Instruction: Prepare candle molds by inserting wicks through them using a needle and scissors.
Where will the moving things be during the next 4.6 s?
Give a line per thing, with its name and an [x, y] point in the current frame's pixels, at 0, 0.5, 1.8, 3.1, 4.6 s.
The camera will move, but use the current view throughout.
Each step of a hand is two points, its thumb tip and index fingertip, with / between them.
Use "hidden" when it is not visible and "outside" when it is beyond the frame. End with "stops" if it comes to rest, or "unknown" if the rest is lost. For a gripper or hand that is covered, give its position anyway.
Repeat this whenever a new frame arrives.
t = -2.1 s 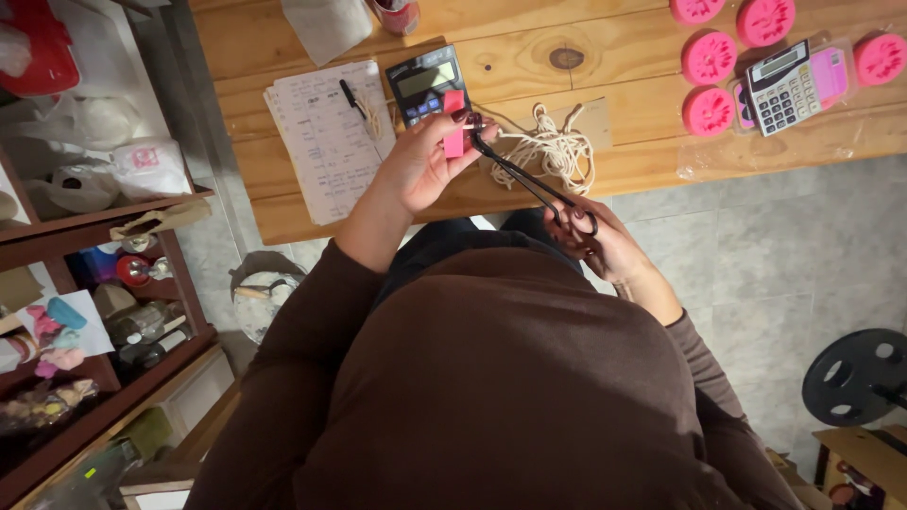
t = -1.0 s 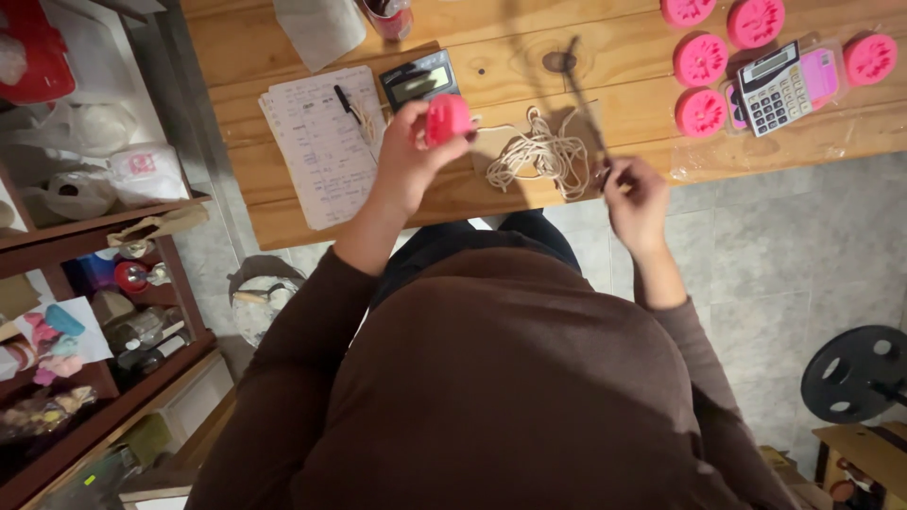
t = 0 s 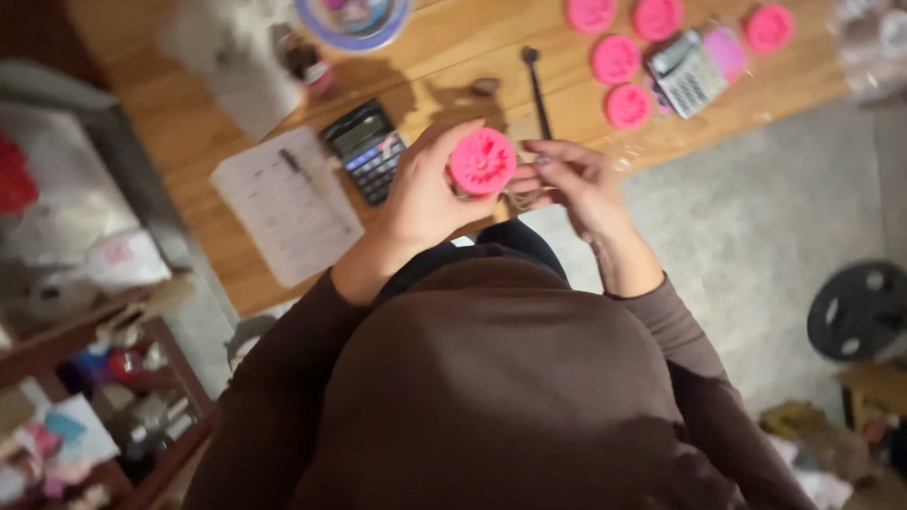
pink silicone flower mold: [482, 162] [697, 39] outside stops
pink silicone flower mold: hidden hidden [725, 53] [725, 53] [400, 208]
silver calculator: [687, 75] [687, 75] [709, 23] hidden hidden
pink phone in clear case: [720, 55] [720, 55] [775, 2] outside outside
left hand: [497, 192]/[480, 123] [560, 141]/[561, 90] [702, 76]/outside unknown
right hand: [546, 160]/[534, 146] [726, 56]/[726, 52] [847, 6]/[848, 0] [745, 83]/[747, 80] [412, 123]/[403, 121]

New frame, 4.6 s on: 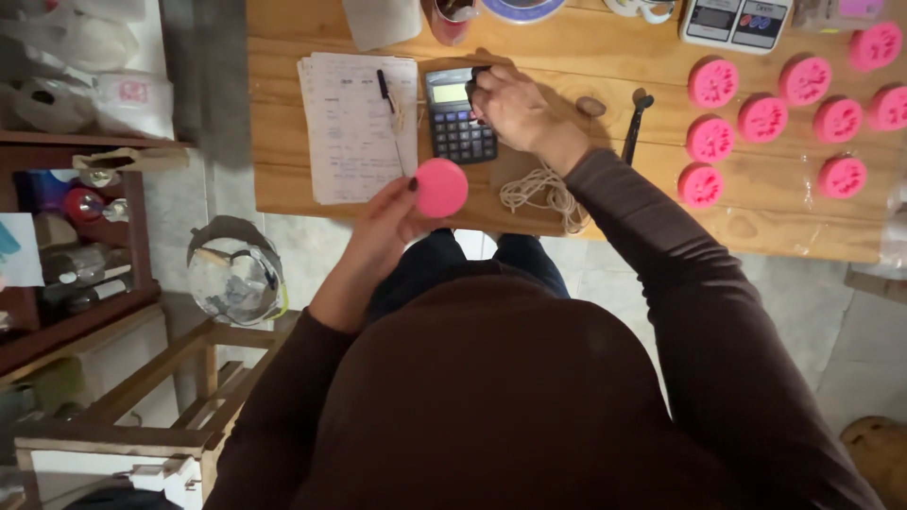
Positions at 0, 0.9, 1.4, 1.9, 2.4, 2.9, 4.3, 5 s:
pink silicone flower mold: [439, 187] [503, 212] [414, 223] [407, 204] [564, 164] [695, 245] [719, 234] [680, 222]
tangled white wick string: [540, 194] [554, 188] [563, 212] stops
short piece of white wick: hidden hidden hidden hidden [650, 250] [811, 368] hidden [788, 309]
left hand: [411, 186]/[425, 177] [499, 204]/[517, 188] [383, 214]/[406, 199] [367, 195]/[394, 175] [558, 165]/[621, 159] [800, 296]/[842, 302] [804, 332]/[813, 286] [753, 301]/[762, 255]
right hand: [489, 115]/[482, 110] [560, 142]/[564, 132] [421, 120]/[418, 119] [428, 123]/[426, 113] [644, 246]/[657, 237] [816, 374]/[851, 384] [815, 334]/[848, 339] [788, 315]/[811, 318]

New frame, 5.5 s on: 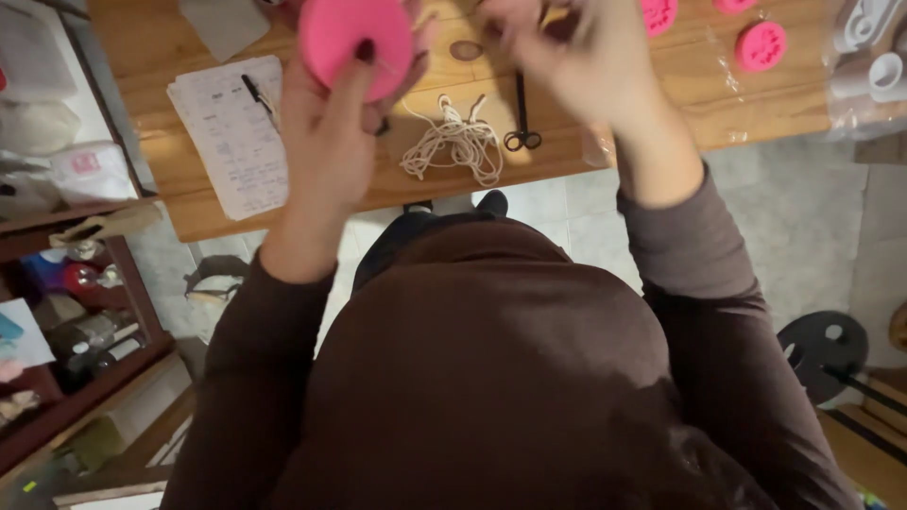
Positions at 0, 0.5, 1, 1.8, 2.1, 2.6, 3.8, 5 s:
pink silicone flower mold: [356, 42] [372, 86] [359, 99] [295, 122] [305, 123] [410, 166] [569, 249] [564, 217]
left hand: [370, 63]/[370, 5] [377, 109]/[352, 54] [353, 135]/[356, 101] [300, 148]/[293, 108] [312, 150]/[304, 110] [396, 196]/[406, 169] [536, 282]/[577, 296] [567, 255]/[609, 196]
right hand: [507, 52]/[510, 53] [468, 70]/[477, 56] [481, 67]/[496, 44] [484, 60]/[498, 34] [482, 61]/[490, 35] [528, 188]/[527, 185] [596, 270]/[621, 263] [591, 243]/[609, 216]

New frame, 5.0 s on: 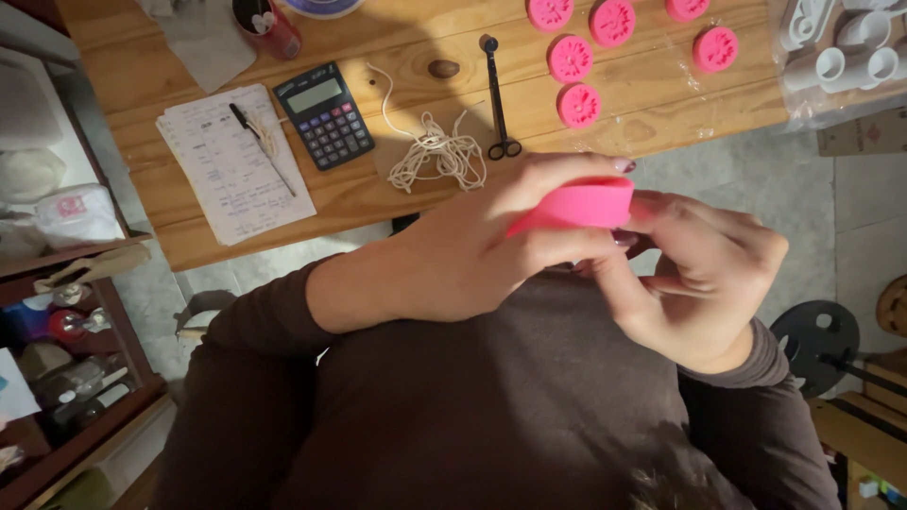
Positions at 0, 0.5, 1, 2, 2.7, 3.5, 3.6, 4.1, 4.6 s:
pink silicone flower mold: [575, 207] [574, 182] [571, 187] [561, 171] [548, 160] [542, 168] [544, 168] [538, 166] [543, 172]
short piece of white wick: hidden hidden hidden hidden [538, 231] [531, 217] stops
metal needle: hidden [572, 226] hidden hidden [560, 208] [567, 204] [570, 204] [562, 210] [590, 209]
left hand: [582, 240]/[615, 185] [548, 222]/[591, 206] [553, 226]/[601, 212] [539, 207]/[584, 190] [525, 206]/[571, 182] [523, 209]/[571, 169] [528, 207]/[569, 166] [525, 206]/[566, 159] [526, 211]/[572, 174]
right hand: [602, 229]/[617, 202] [599, 226]/[607, 216] [595, 214]/[608, 196] [586, 202]/[599, 189] [583, 205]/[587, 201] [587, 199]/[595, 196] [589, 196]/[596, 196] [587, 209]/[589, 201] [575, 199]/[585, 200]

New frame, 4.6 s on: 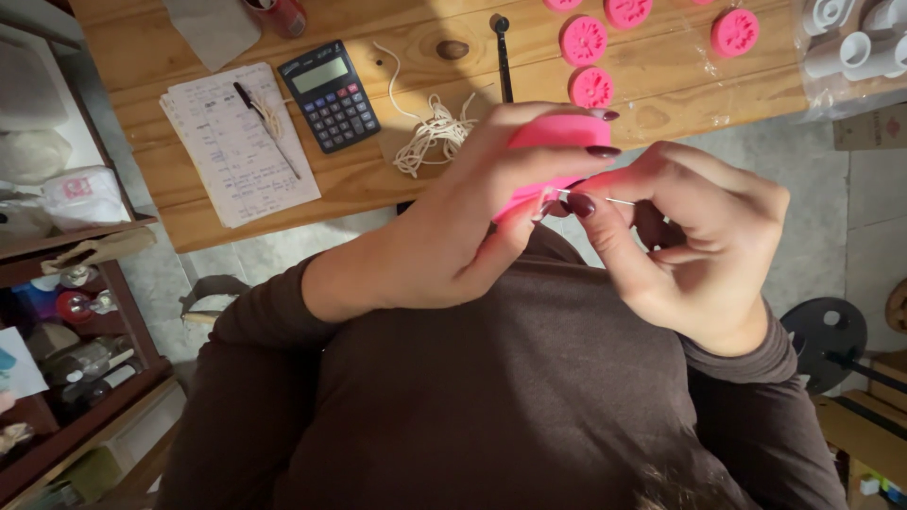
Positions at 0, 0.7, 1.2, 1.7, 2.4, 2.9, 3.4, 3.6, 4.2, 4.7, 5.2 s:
pink silicone flower mold: [553, 159] [539, 164] [539, 165] [540, 138] [534, 139] [572, 169] [554, 163] [553, 164] [552, 157] [529, 119] [531, 102]
short piece of white wick: [543, 201] [542, 187] [543, 186] [546, 183] [550, 178] hidden hidden hidden [541, 155] [516, 118] [510, 119]
metal needle: [601, 198] [608, 197] [603, 185] [600, 174] [644, 145] hidden hidden hidden hidden hidden [616, 155]
left hand: [533, 200]/[584, 161] [524, 187]/[573, 101] [524, 204]/[573, 106] [525, 188]/[577, 123] [532, 184]/[514, 46] [526, 194]/[571, 157] [528, 179]/[538, 158] [522, 193]/[535, 156] [496, 156]/[501, 106] [472, 120]/[468, 88] [500, 134]/[499, 102]
right hand: [586, 187]/[597, 188] [591, 190]/[596, 182] [582, 183]/[590, 184] [563, 165]/[575, 162] [622, 165]/[624, 137] [622, 140]/[589, 138] [589, 173]/[569, 149] [589, 177]/[569, 152] [584, 167]/[578, 142] [567, 176]/[581, 147] [553, 157]/[567, 136]

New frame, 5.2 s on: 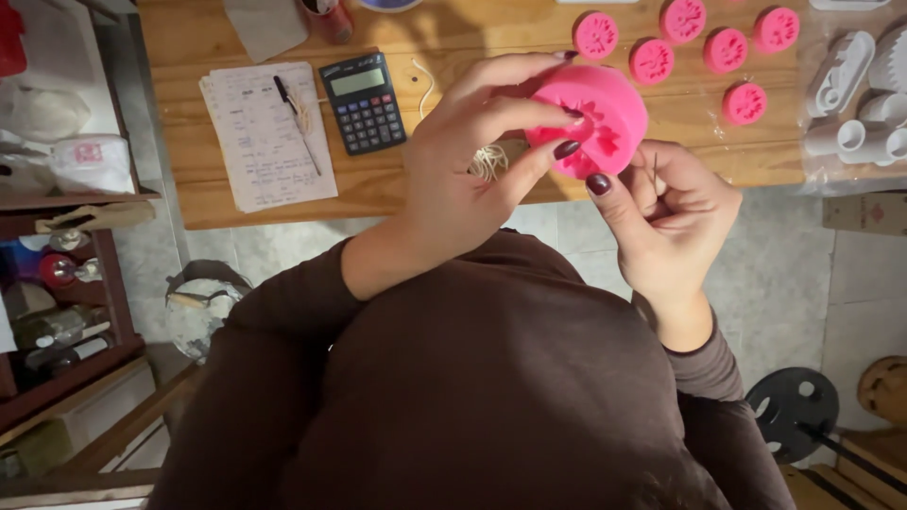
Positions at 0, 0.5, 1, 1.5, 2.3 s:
pink silicone flower mold: [587, 122] [579, 132] [563, 127] [566, 137] [566, 125]
short piece of white wick: [567, 134] [562, 133] [589, 120] [596, 139] [565, 122]
left hand: [557, 146]/[564, 116] [557, 146]/[552, 125] [541, 146]/[543, 117] [565, 201]/[554, 84] [572, 170]/[576, 76]
right hand: [596, 176]/[611, 158] [591, 183]/[607, 171] [577, 177]/[605, 154] [605, 174]/[614, 155] [671, 155]/[658, 151]

